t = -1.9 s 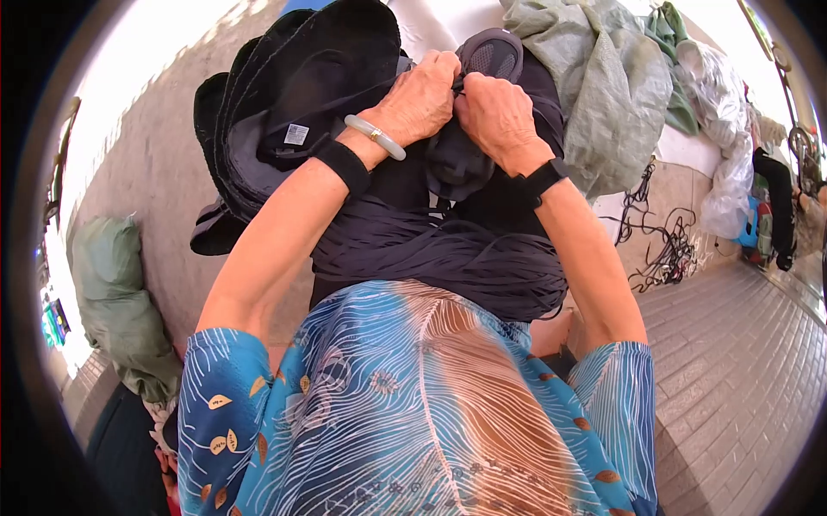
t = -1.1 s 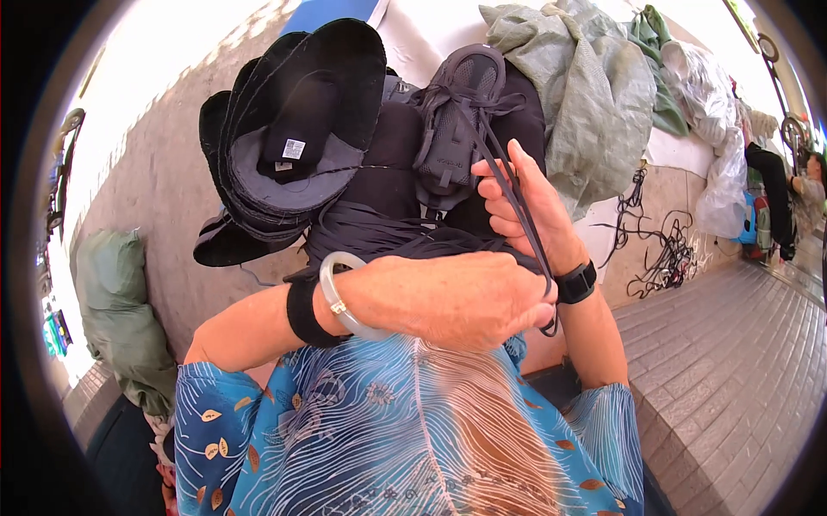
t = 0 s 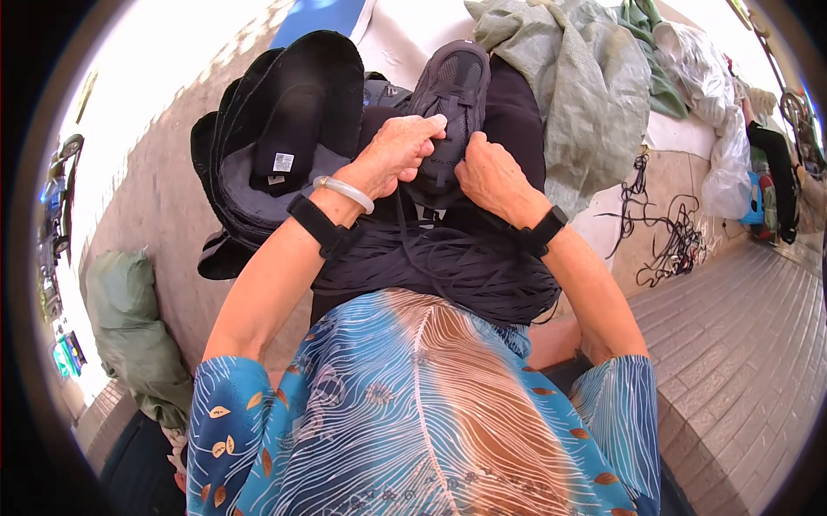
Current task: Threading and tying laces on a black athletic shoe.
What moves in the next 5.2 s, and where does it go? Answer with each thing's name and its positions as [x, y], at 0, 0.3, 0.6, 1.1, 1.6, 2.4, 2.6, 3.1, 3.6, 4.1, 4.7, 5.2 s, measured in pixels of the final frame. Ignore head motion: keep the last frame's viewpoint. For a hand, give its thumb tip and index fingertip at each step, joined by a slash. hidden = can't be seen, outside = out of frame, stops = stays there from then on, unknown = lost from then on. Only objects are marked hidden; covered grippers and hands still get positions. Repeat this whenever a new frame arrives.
flat black shoelace: [437, 134] [432, 130] [442, 118] [440, 118] [436, 107] [418, 69] [446, 112] [355, 43] [225, 21] [184, 49] [459, 283] [417, 196]
left hand: [437, 125]/[439, 140] [431, 121]/[436, 134] [440, 133]/[444, 152] [437, 131]/[439, 150] [415, 107]/[420, 125] [383, 37]/[396, 69] [422, 113]/[410, 175] [272, 15]/[272, 71] unknown
right hand: [462, 162]/[477, 154] [473, 137]/[483, 134] [476, 97]/[474, 91] [465, 102]/[468, 98] [472, 101]/[470, 92] [455, 163]/[473, 138] [457, 152]/[462, 135] [505, 138]/[471, 154] [444, 177]/[417, 190] [441, 190]/[424, 202] [436, 134]/[405, 148] [410, 240]/[428, 241]

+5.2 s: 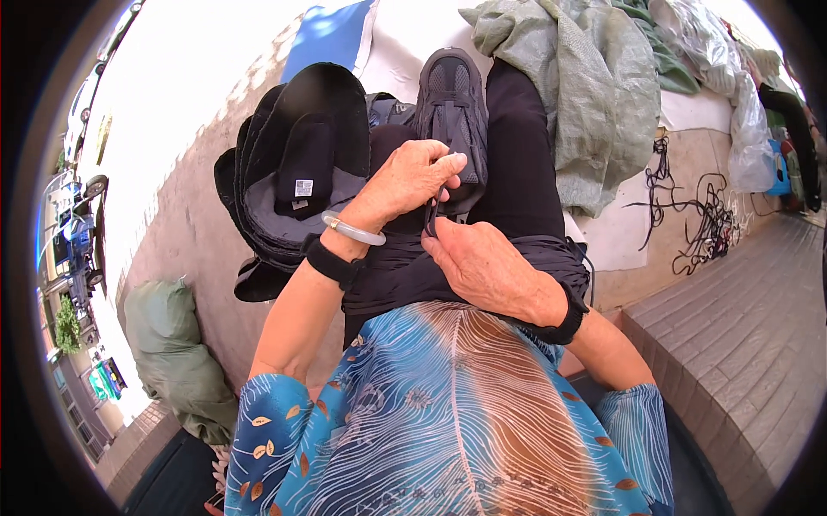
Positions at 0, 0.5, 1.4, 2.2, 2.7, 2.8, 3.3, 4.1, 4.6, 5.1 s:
flat black shoelace: [433, 206] [477, 154] [446, 114] [453, 113] stops
left hand: [461, 150]/[457, 168] [487, 183]/[495, 214] [93, 392]/[94, 386] [417, 145]/[419, 151] [415, 119]/[419, 124] [417, 118]/[419, 123] [418, 106]/[423, 116] [426, 107]/[420, 118] [430, 109]/[423, 118] [427, 127]/[418, 113]
right hand: [429, 249]/[448, 248] [464, 123]/[448, 136] [609, 124]/[609, 128] [528, 188]/[529, 182] [512, 185]/[514, 180] [511, 184]/[514, 180] [513, 194]/[513, 190] [496, 117]/[496, 118] [487, 115]/[487, 115] [476, 113]/[489, 110]

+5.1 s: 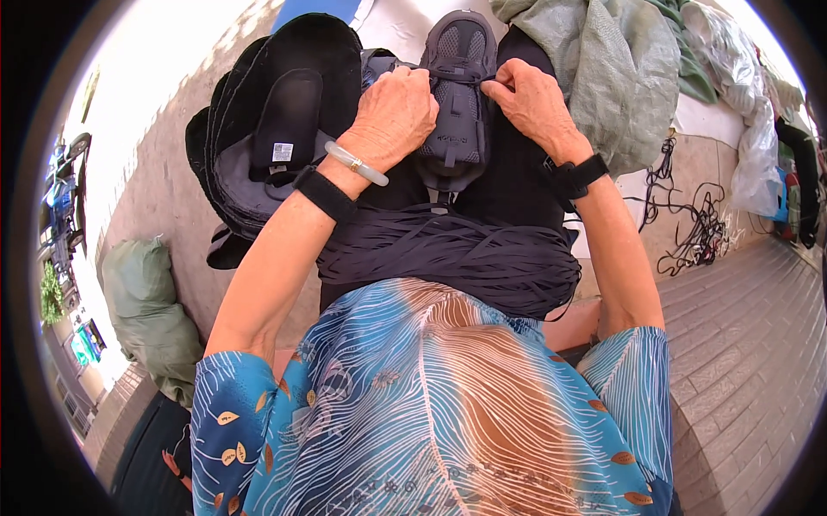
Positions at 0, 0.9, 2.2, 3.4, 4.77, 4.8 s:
flat black shoelace: [459, 77] [464, 82] [435, 85] [445, 77] [508, 163] [505, 157]
left hand: [427, 93]/[419, 77] [429, 85]/[435, 77] [427, 89]/[414, 79] [420, 90]/[407, 88] [463, 147]/[459, 145] [445, 114]/[441, 108]
right hand: [484, 84]/[498, 83] [486, 116]/[496, 115] [434, 104]/[439, 99] [444, 91]/[453, 94] [535, 202]/[520, 222] [523, 198]/[507, 218]

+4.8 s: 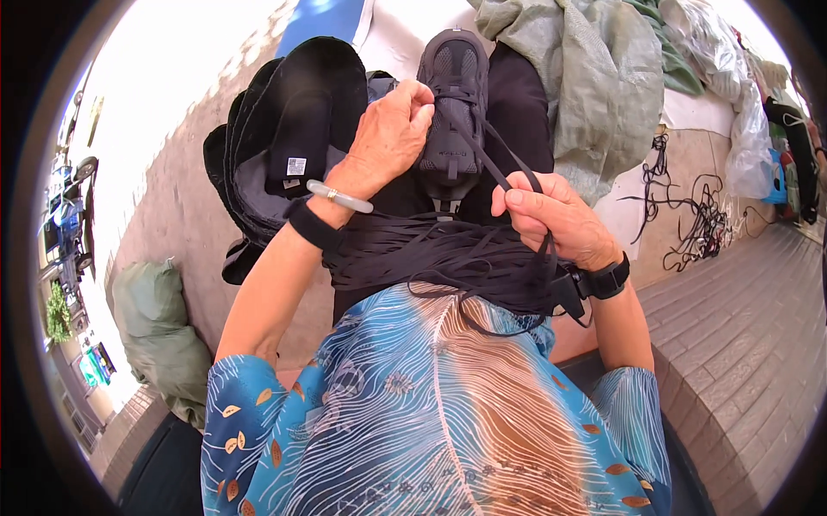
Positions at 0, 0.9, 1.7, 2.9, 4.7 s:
flat black shoelace: [496, 157] [484, 158] [503, 162] [443, 110] [447, 111]
left hand: [439, 124]/[435, 120] [431, 102]/[428, 106] [426, 99]/[419, 110] [123, 232]/[131, 248] [406, 111]/[403, 111]
right hand: [515, 191]/[503, 212] [498, 187]/[489, 211] [528, 211]/[527, 233] [580, 136]/[574, 148] [488, 129]/[488, 127]

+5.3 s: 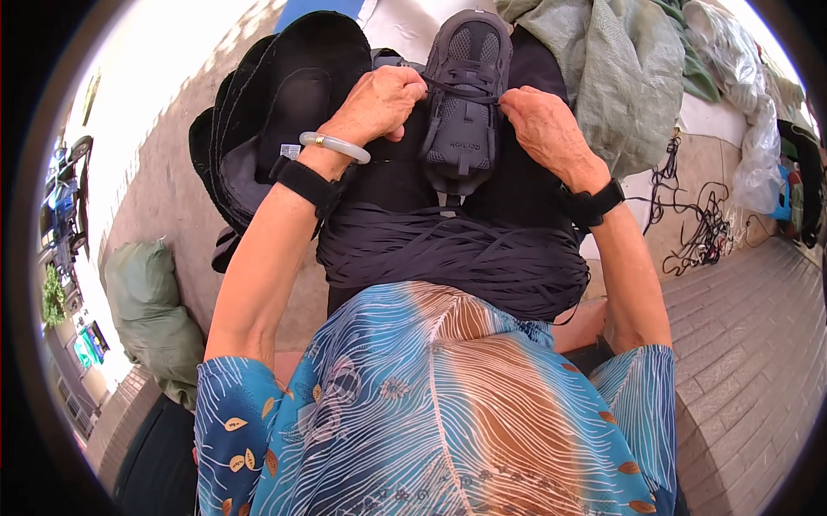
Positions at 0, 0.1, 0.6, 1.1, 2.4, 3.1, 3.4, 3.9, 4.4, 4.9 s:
flat black shoelace: [465, 90] [464, 91] [467, 90] [468, 90] [475, 87] [468, 83] [468, 94] [522, 229] [518, 210] [498, 168]
left hand: [430, 87]/[425, 98] [430, 85]/[428, 98] [435, 84]/[429, 98] [442, 112]/[431, 85] [439, 97]/[442, 91] [437, 93]/[434, 88] [483, 147]/[481, 142] [502, 129]/[510, 151] [555, 348]/[541, 349] [452, 123]/[440, 125]
right hand: [507, 108]/[511, 109] [506, 107]/[511, 109] [507, 98]/[506, 111] [509, 102]/[511, 108] [498, 115]/[501, 105] [492, 109]/[497, 110] [508, 141]/[499, 141] [662, 500]/[651, 493] [544, 183]/[511, 213] [504, 208]/[494, 240]

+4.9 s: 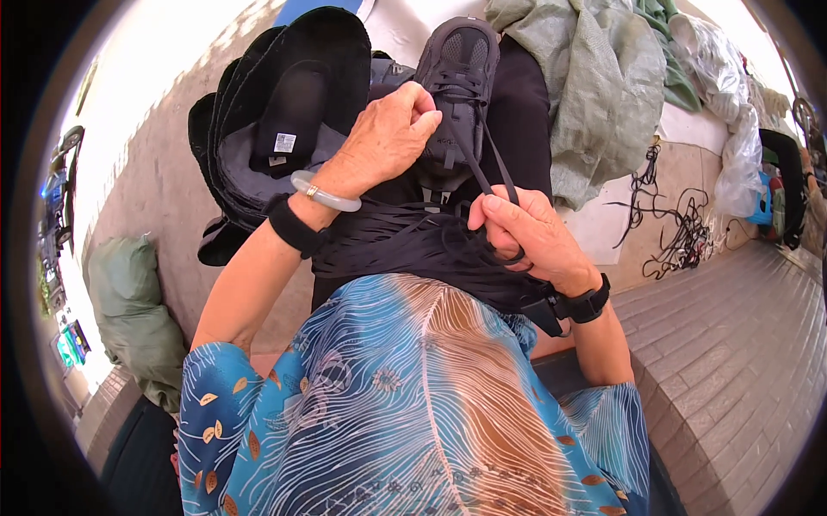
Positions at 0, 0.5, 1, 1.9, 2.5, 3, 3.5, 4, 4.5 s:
flat black shoelace: [483, 161] [474, 161] [480, 177] [453, 112] [456, 110] [454, 119] [458, 118] [447, 116] [450, 136]
left hand: [441, 119]/[429, 122] [433, 79]/[429, 74] [429, 101]/[426, 108] [455, 127]/[449, 147] [442, 121]/[426, 148] [438, 123]/[409, 159] [470, 171]/[441, 186] [424, 116]/[409, 159] [453, 168]/[428, 203]
right hand: [489, 197]/[479, 229] [487, 191]/[473, 223] [483, 238]/[481, 268] [472, 102]/[475, 93] [478, 109]/[483, 101] [491, 101]/[495, 101] [479, 131]/[489, 116] [481, 121]/[489, 118] [478, 132]/[483, 101]

